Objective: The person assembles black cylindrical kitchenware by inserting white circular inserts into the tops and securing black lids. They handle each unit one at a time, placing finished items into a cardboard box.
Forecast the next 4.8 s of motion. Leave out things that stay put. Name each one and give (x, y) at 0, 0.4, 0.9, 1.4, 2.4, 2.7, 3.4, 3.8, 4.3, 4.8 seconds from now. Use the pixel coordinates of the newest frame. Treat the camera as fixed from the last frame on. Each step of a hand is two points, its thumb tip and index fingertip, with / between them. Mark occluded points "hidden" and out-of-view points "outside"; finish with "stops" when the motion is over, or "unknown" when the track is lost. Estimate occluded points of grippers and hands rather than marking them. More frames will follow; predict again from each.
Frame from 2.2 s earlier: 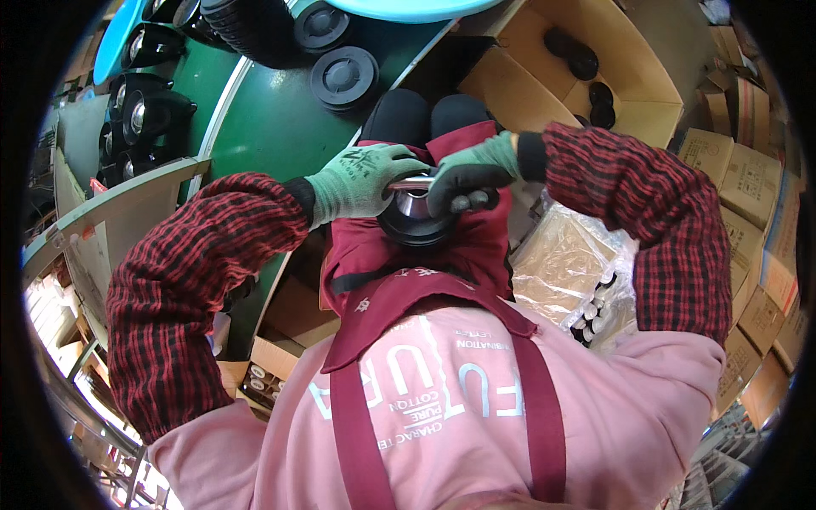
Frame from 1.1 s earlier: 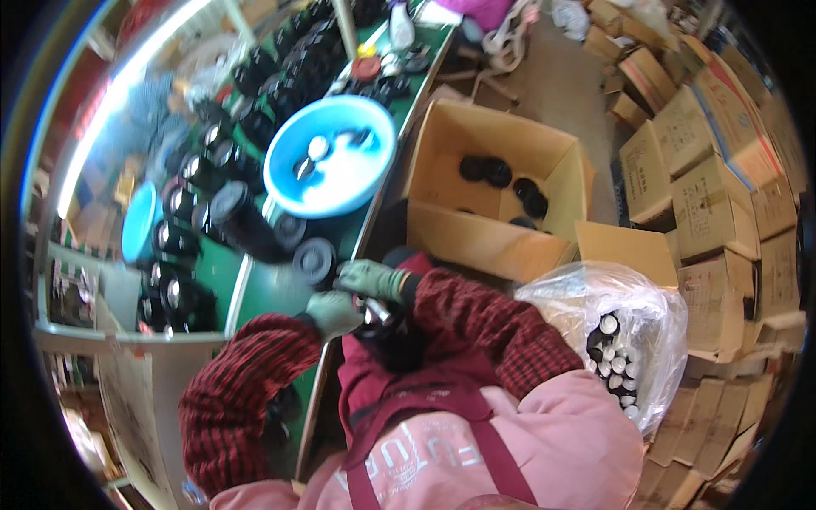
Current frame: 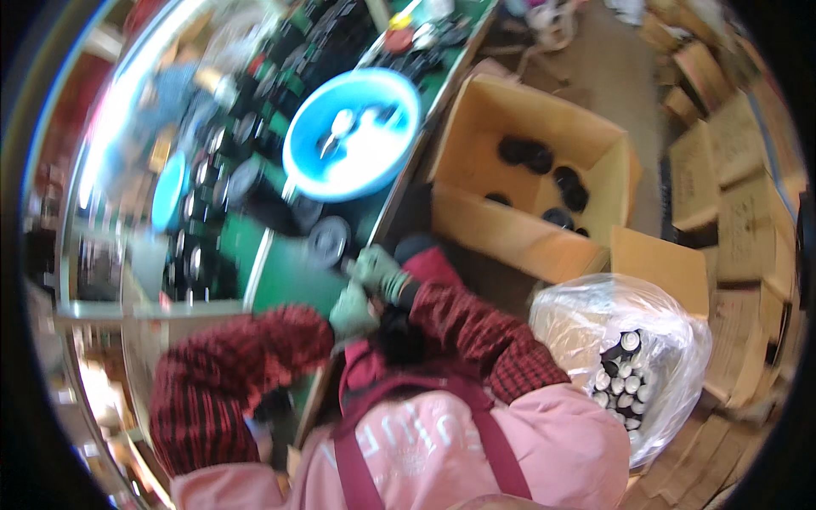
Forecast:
black thermos jug: (400, 338) (400, 338) (400, 338) (341, 307) (307, 297) (293, 292) stops
metal T-handle wrench: (377, 297) (373, 299) (373, 257) (314, 203) (304, 221) stops
black and white stopper lid: (389, 116) (389, 116) (389, 116) (389, 116) (413, 157) (378, 155) (238, 289) (275, 285) (268, 296) (268, 291)
left hand: (375, 309)/(363, 291) (357, 304)/(375, 280) (368, 303)/(351, 271) (348, 326)/(320, 297) (285, 308)/(293, 304) (259, 310)/(252, 307) (265, 291)/(235, 274) (294, 294)/(270, 267) (281, 311)/(279, 264) (281, 294)/(263, 250)
right hand: (345, 269)/(358, 272) (379, 279)/(401, 284) (386, 234)/(404, 243) (334, 209)/(345, 196) (408, 176)/(407, 144) (377, 167)/(382, 136) (310, 286)/(316, 256) (308, 296)/(305, 265) stops

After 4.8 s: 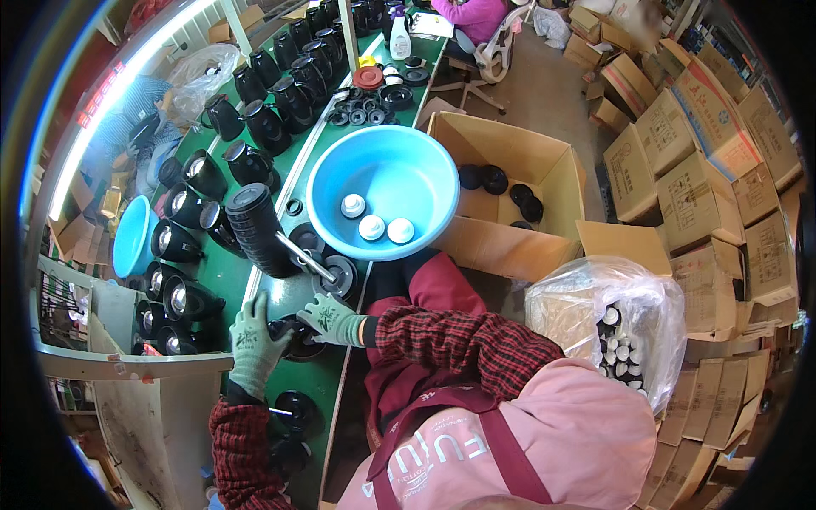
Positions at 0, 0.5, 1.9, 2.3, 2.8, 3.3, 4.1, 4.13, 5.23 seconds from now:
black thermos jug: (301, 339) (303, 342) (211, 260) stops
black thermos jug: (191, 302) (191, 302) (194, 306) (255, 341) (337, 331) (337, 358) (309, 401) (306, 399) (333, 362)
round black base cap: (247, 199) (247, 199) (247, 199) (247, 199) (247, 199) (247, 199) (246, 254) (248, 247) (355, 316)
left hand: (291, 338)/(266, 292) (298, 365)/(275, 318) (206, 316)/(193, 306) (260, 375)/(254, 346) (269, 350)/(263, 328) (323, 395)/(314, 368) (333, 387)/(317, 365) (332, 386)/(317, 364) (334, 376)/(313, 350)
right hand: (313, 340)/(299, 314) (322, 338)/(304, 318) (264, 285)/(240, 263) (286, 352)/(238, 329) (365, 319)/(360, 304) (369, 353)/(361, 325) (248, 293)/(220, 258) (247, 287)/(222, 250) (361, 364)/(331, 302)

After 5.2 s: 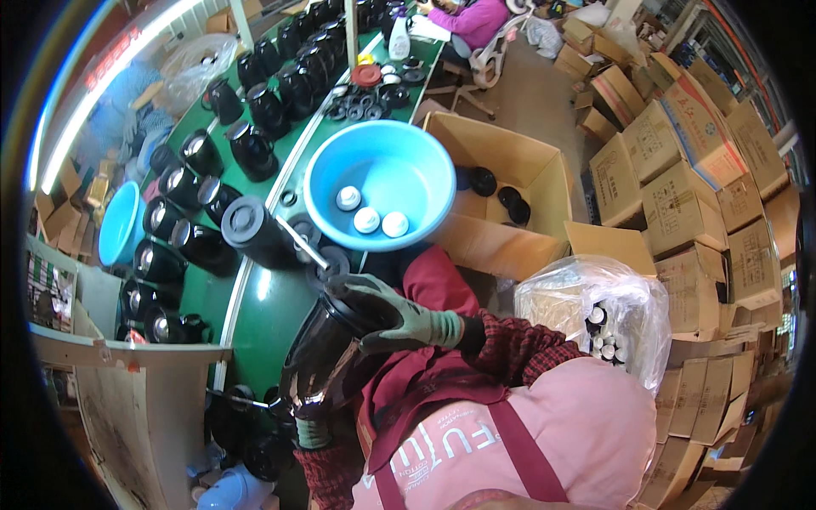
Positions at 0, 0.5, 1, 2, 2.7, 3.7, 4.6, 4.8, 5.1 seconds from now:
black thermos jug: (331, 353) (346, 349) (344, 351) (361, 341) (364, 350) (377, 335) (413, 313) (421, 322) (428, 328)
round black base cap: (358, 303) (388, 292) (384, 292) (397, 286) hidden hidden hidden hidden hidden
left hand: (331, 367)/(309, 342) (336, 365)/(309, 333) (341, 367)/(314, 337) (326, 368)/(309, 336) (332, 370)/(322, 342) (332, 353)/(329, 334) (420, 354)/(392, 329) (424, 366)/(399, 340) (426, 363)/(404, 341)
right hand: (365, 352)/(335, 289) (389, 310)/(360, 266) (383, 315)/(359, 270) (392, 289)/(366, 280) (407, 304)/(376, 277) (420, 279)/(388, 269) (446, 288)/(413, 273) (445, 305)/(416, 282) (449, 296)/(414, 295)

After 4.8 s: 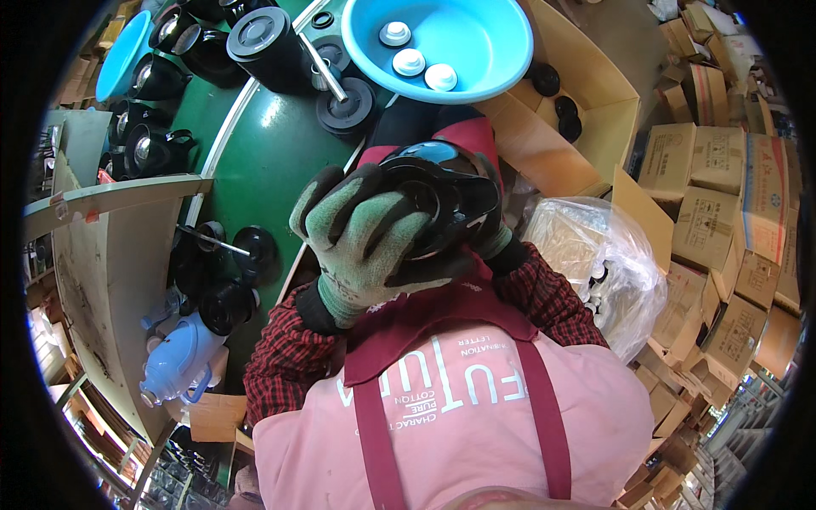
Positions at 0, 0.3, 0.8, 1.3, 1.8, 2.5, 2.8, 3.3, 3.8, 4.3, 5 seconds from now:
metal T-handle wrench: (323, 69) (323, 69) (323, 69) (328, 65) (431, 149) (439, 164) (430, 164) (416, 165) (401, 176) (420, 182) (419, 178)
black thermos jug: (440, 198) (444, 207) (467, 177) (412, 201) (433, 203) stops
left hand: (425, 252)/(408, 212) (428, 250)/(412, 216) (418, 253)/(403, 179) (422, 218)/(406, 167) (419, 139)/(426, 125) (425, 142)/(429, 127) (414, 155)/(426, 135) (394, 130)/(389, 115) (376, 179)/(390, 159) (389, 195)/(415, 176) (399, 159)/(415, 124)
right hand: (475, 187)/(448, 146) (480, 177)/(438, 160) (490, 162)/(473, 130) (322, 92)/(346, 70) (443, 174)/(438, 158) (447, 131)/(446, 106) (409, 176)/(400, 117) (417, 128)/(415, 121) (400, 170)/(424, 160) (436, 206)/(451, 206) (430, 165)/(424, 148)

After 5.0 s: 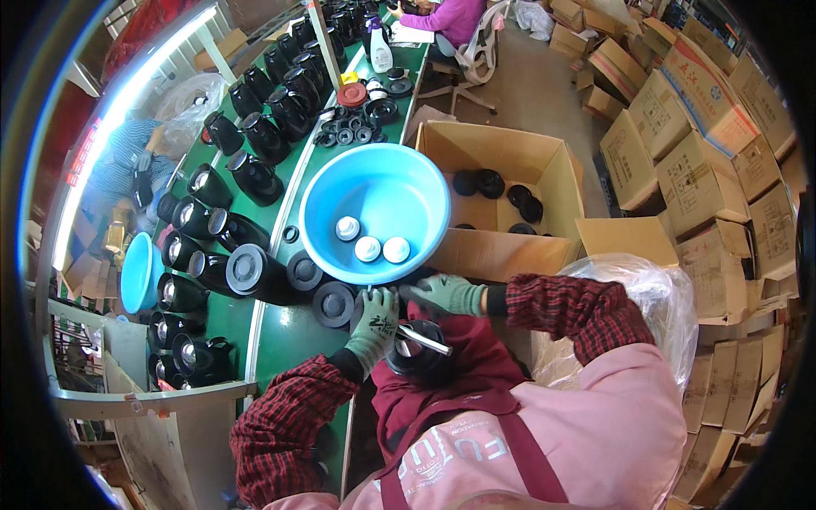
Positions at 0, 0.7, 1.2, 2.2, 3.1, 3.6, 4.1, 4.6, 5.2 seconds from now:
metal T-handle wrench: (413, 338) (381, 351) (383, 349) (385, 343) (316, 289) stops
black thermos jug: (422, 357) (422, 357) (422, 357) (422, 357) (350, 369) (309, 364) (308, 369) (306, 365) (308, 360)
black and white stopper lid: (396, 250) (396, 250) (396, 250) (396, 250) (396, 250) (396, 250) (385, 245) (332, 374) (295, 357)
left hand: (394, 328)/(392, 297) (386, 314)/(386, 327) (388, 345)/(372, 352) (367, 352)/(378, 323) (342, 389)/(321, 380) (292, 372)/(287, 363) (298, 374)/(283, 368) (351, 394)/(310, 354) (309, 369)/(277, 345)
right hand: (414, 326)/(407, 314) (342, 331)/(334, 324) (345, 334)/(336, 333) (390, 342)/(407, 327) (344, 328)/(330, 302) (330, 328)/(326, 320) (392, 249)/(385, 226) (342, 365)/(325, 363) (328, 376)/(324, 346)

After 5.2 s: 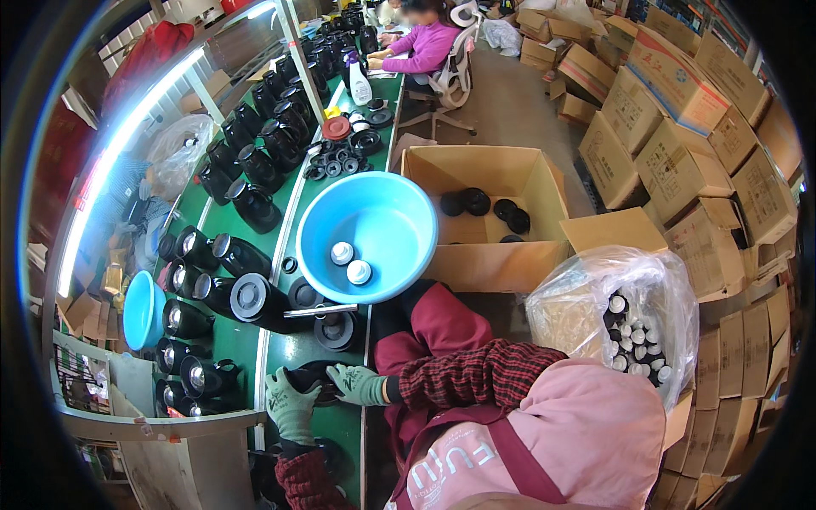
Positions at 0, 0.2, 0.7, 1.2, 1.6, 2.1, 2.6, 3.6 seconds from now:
black thermos jug: (316, 384) (318, 381) (321, 382) (320, 380) (319, 385) (329, 392) (333, 395) (220, 329)
black and white stopper lid: (303, 379) (305, 377) (301, 378) (305, 379) (302, 380) (315, 391) (322, 397) hidden
left hand: (318, 391)/(285, 370) (320, 397)/(289, 363) (316, 375)/(289, 371) (315, 386)/(283, 356) (313, 387)/(286, 357) (329, 416)/(304, 377) (336, 420)/(320, 381) (226, 375)/(211, 364)
right hand: (337, 398)/(330, 369) (337, 397)/(329, 366) (341, 393)/(334, 363) (341, 395)/(331, 366) (341, 394)/(330, 367) (345, 386)/(327, 369) (352, 385)/(329, 369) (395, 407)/(372, 390)

